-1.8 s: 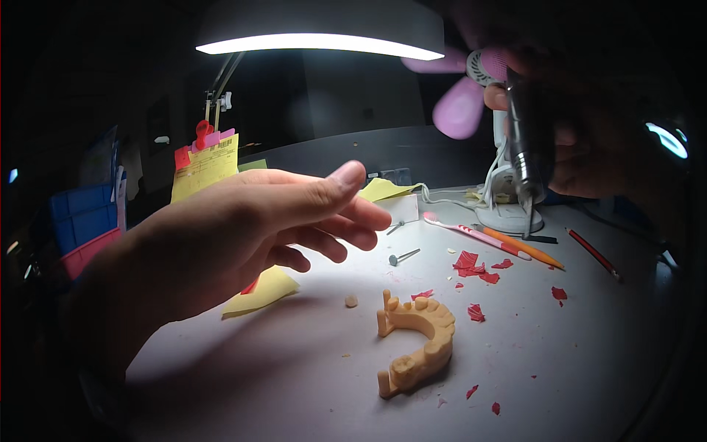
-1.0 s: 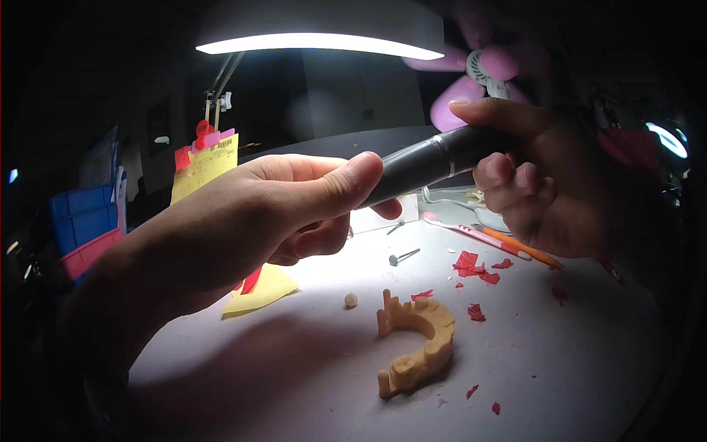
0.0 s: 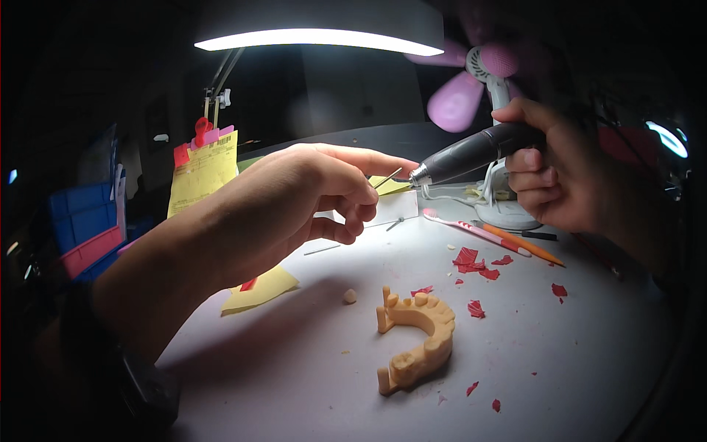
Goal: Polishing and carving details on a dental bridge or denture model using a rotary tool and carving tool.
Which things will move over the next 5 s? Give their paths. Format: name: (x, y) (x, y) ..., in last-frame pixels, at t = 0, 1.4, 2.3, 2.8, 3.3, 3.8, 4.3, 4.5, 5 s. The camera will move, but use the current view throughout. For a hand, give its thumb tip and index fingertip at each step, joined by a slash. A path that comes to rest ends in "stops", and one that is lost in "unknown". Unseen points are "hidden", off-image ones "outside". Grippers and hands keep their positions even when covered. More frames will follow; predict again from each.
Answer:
dark rotary handpiece: (473, 151) (443, 167) (492, 144) (480, 134) (495, 98) (500, 117) (497, 131) stops
small dental crown: (350, 296) (350, 296) (350, 296) (350, 296) (400, 157) (406, 136) (409, 146) stops
gray grinding wheel bur: hidden hidden (420, 169) (398, 152) (406, 92) (424, 106) (416, 126) stops
thin metal bur: (387, 179) (354, 182) (293, 215) hidden hidden hidden hidden hidden hidden
left hand: (377, 203)/(397, 181) (434, 206)/(408, 184) (365, 200)/(355, 214) (327, 298)/(333, 273) (361, 142)/(395, 159) (336, 134)/(386, 134) (334, 140)/(386, 146) (337, 146)/(385, 147) (335, 152)/(378, 153)
right hand: (499, 113)/(521, 141) (475, 121)/(479, 160) (494, 105)/(490, 138) (486, 97)/(459, 133) (508, 55)/(479, 94) (484, 96)/(464, 114) (486, 99)/(476, 128) (498, 94)/(488, 132) (486, 94)/(482, 145)

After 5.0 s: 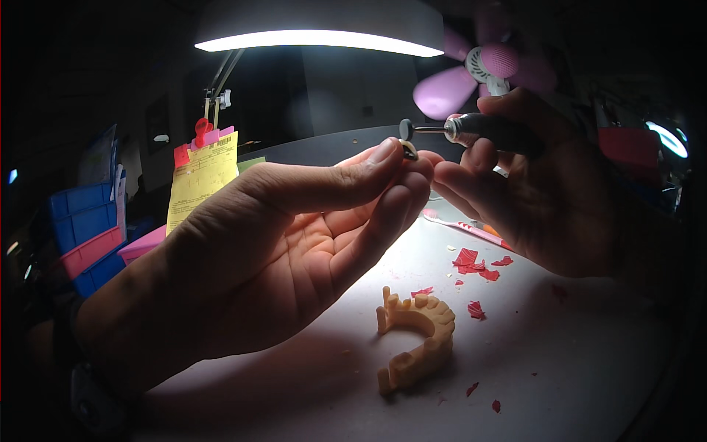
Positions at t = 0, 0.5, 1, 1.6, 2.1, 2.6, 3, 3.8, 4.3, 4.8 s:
dark rotary handpiece: (495, 131) (495, 131) (569, 119) (610, 224) (603, 227) stops
small dental crown: (408, 149) (407, 150) (393, 270) (417, 290) (406, 295) hidden hidden hidden hidden hidden
tan dental arch model: (431, 339) (431, 339) (431, 339) (431, 339) (425, 339) (412, 332) (440, 327) (448, 326) stops
red articulating paper piece: (466, 257) (466, 257) (466, 257) (466, 257) (466, 257) (467, 256) (440, 234) (429, 272) stops
left hand: (334, 153)/(378, 153) (358, 144)/(404, 142) (392, 279)/(392, 259) (417, 308)/(405, 287) (412, 340)/(404, 299) (395, 309)/(383, 287) (420, 299)/(400, 284) (428, 295)/(406, 292) (421, 298)/(402, 297) (416, 299)/(395, 299)
right hand: (485, 94)/(482, 145) (490, 88)/(472, 136) (542, 94)/(561, 123) (596, 209)/(610, 206) (518, 198)/(524, 205) (479, 250)/(468, 245) (455, 239)/(452, 230) (440, 276)/(431, 270) (437, 273)/(425, 265) (433, 273)/(422, 268)

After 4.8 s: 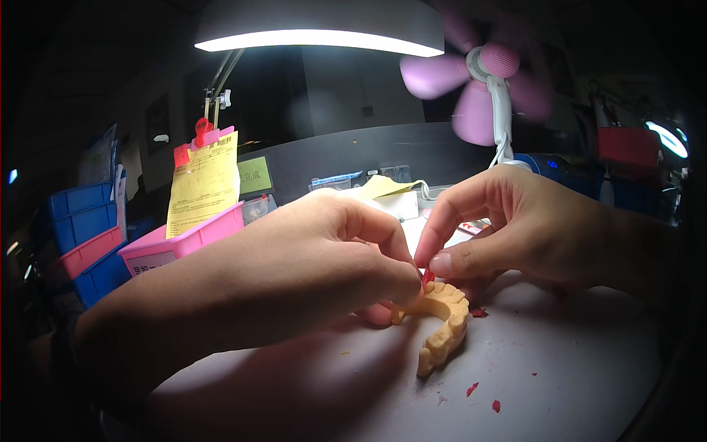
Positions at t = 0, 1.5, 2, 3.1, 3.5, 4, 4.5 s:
dark rotary handpiece: (603, 227) (603, 227) (603, 227) (603, 227) (582, 130) (512, 125) (507, 151)
small dental crown: hidden hidden hidden (411, 206) (422, 198) (425, 167) hidden
red articulating paper piece: (428, 275) (427, 277) (426, 276) (460, 268) stops
gray grinding wheel bur: hidden hidden hidden hidden hidden (437, 88) (443, 131)
left hand: (416, 299)/(395, 299) (430, 295)/(409, 295) (415, 302)/(396, 295) (403, 184)/(409, 218) (406, 189)/(418, 210) (384, 169)/(421, 169) unknown
right hand: (433, 273)/(422, 268) (423, 274)/(420, 269) (430, 285)/(423, 273) (562, 196)/(574, 198) (560, 75)/(540, 106) (505, 92)/(479, 118) (492, 127)/(473, 145)

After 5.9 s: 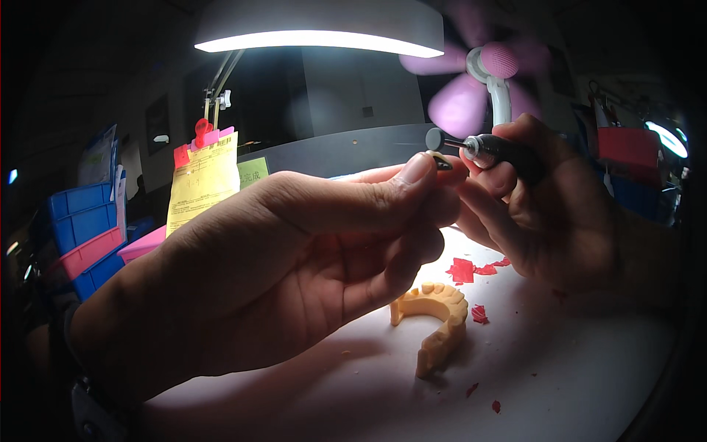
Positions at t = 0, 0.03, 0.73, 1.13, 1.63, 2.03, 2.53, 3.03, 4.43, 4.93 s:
dark rotary handpiece: (506, 152) (506, 152) (508, 151) (508, 153) (510, 152) (512, 149) (614, 166) (619, 229) (603, 221) (603, 221)
small dental crown: hidden hidden hidden (439, 162) (437, 161) (433, 164) (416, 274) hidden hidden hidden
tan dental arch model: (447, 325) (447, 325) (447, 325) (447, 325) (447, 325) (447, 325) (447, 325) (452, 327) (476, 150) (484, 131)
right hand: (493, 123)/(475, 149) (493, 123)/(474, 148) (493, 124)/(473, 148) (494, 124)/(468, 152) (495, 122)/(474, 153) (499, 121)/(483, 149) (583, 149)/(587, 154) (595, 219)/(606, 213) (532, 76)/(474, 76) (429, 232)/(422, 148)

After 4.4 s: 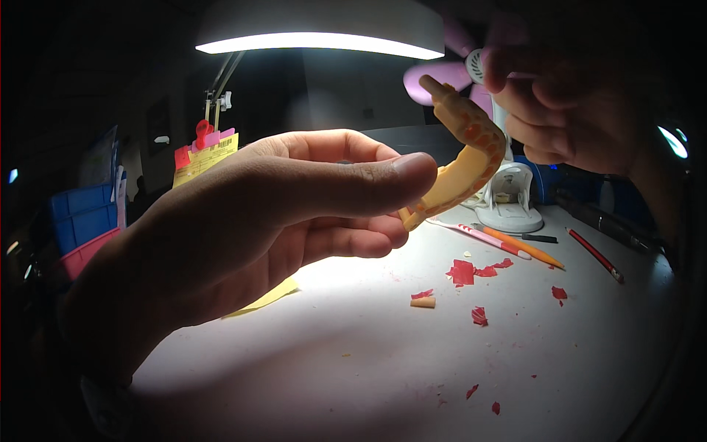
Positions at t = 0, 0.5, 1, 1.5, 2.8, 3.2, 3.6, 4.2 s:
small dental crown: hidden hidden hidden (409, 231) (401, 298) (408, 296) (415, 288) (416, 285)
tan dental arch model: (475, 155) (483, 136) (483, 131) (443, 256) (424, 338) (429, 338) (441, 331) (442, 330)
red articulating paper piece: (461, 272) (461, 272) (461, 272) (461, 272) (415, 216) (430, 266) stops
left hand: (430, 152)/(398, 173) (420, 134)/(410, 167) (453, 139)/(404, 118) (408, 263)/(397, 216) (409, 317)/(393, 299) (402, 310)/(388, 294) (413, 305)/(400, 293) (424, 300)/(407, 294)
right hand: (532, 80)/(474, 79) (428, 236)/(422, 152) (443, 217)/(430, 144) (496, 230)/(484, 213) (435, 229)/(428, 206) (447, 261)/(432, 259) (444, 270)/(430, 270) (443, 270)/(429, 270)

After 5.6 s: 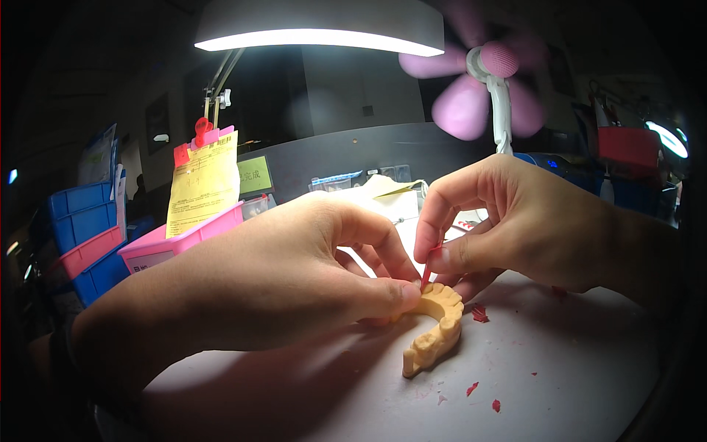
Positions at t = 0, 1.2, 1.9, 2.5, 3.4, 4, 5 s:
dark rotary handpiece: hidden hidden (613, 220) (488, 99) (497, 134) stops
small dental crown: (416, 285) (404, 200) (411, 176) (401, 142) (416, 142) stops
red articulating paper piece: (429, 267) (455, 210) (465, 256) stops
gray grinding wheel bur: hidden hidden hidden (400, 69) (422, 121) (421, 126) (427, 125)
left hand: (416, 301)/(402, 292) (403, 207)/(394, 210) (404, 208)/(412, 216) (389, 194)/(403, 198) (376, 175)/(400, 179) (375, 164)/(398, 168) (362, 144)/(405, 147)
right hand: (430, 272)/(428, 266) (450, 210)/(447, 205) (611, 223)/(620, 218) (475, 44)/(448, 90) (486, 104)/(471, 134) (486, 104)/(478, 138) (488, 99)/(486, 134)

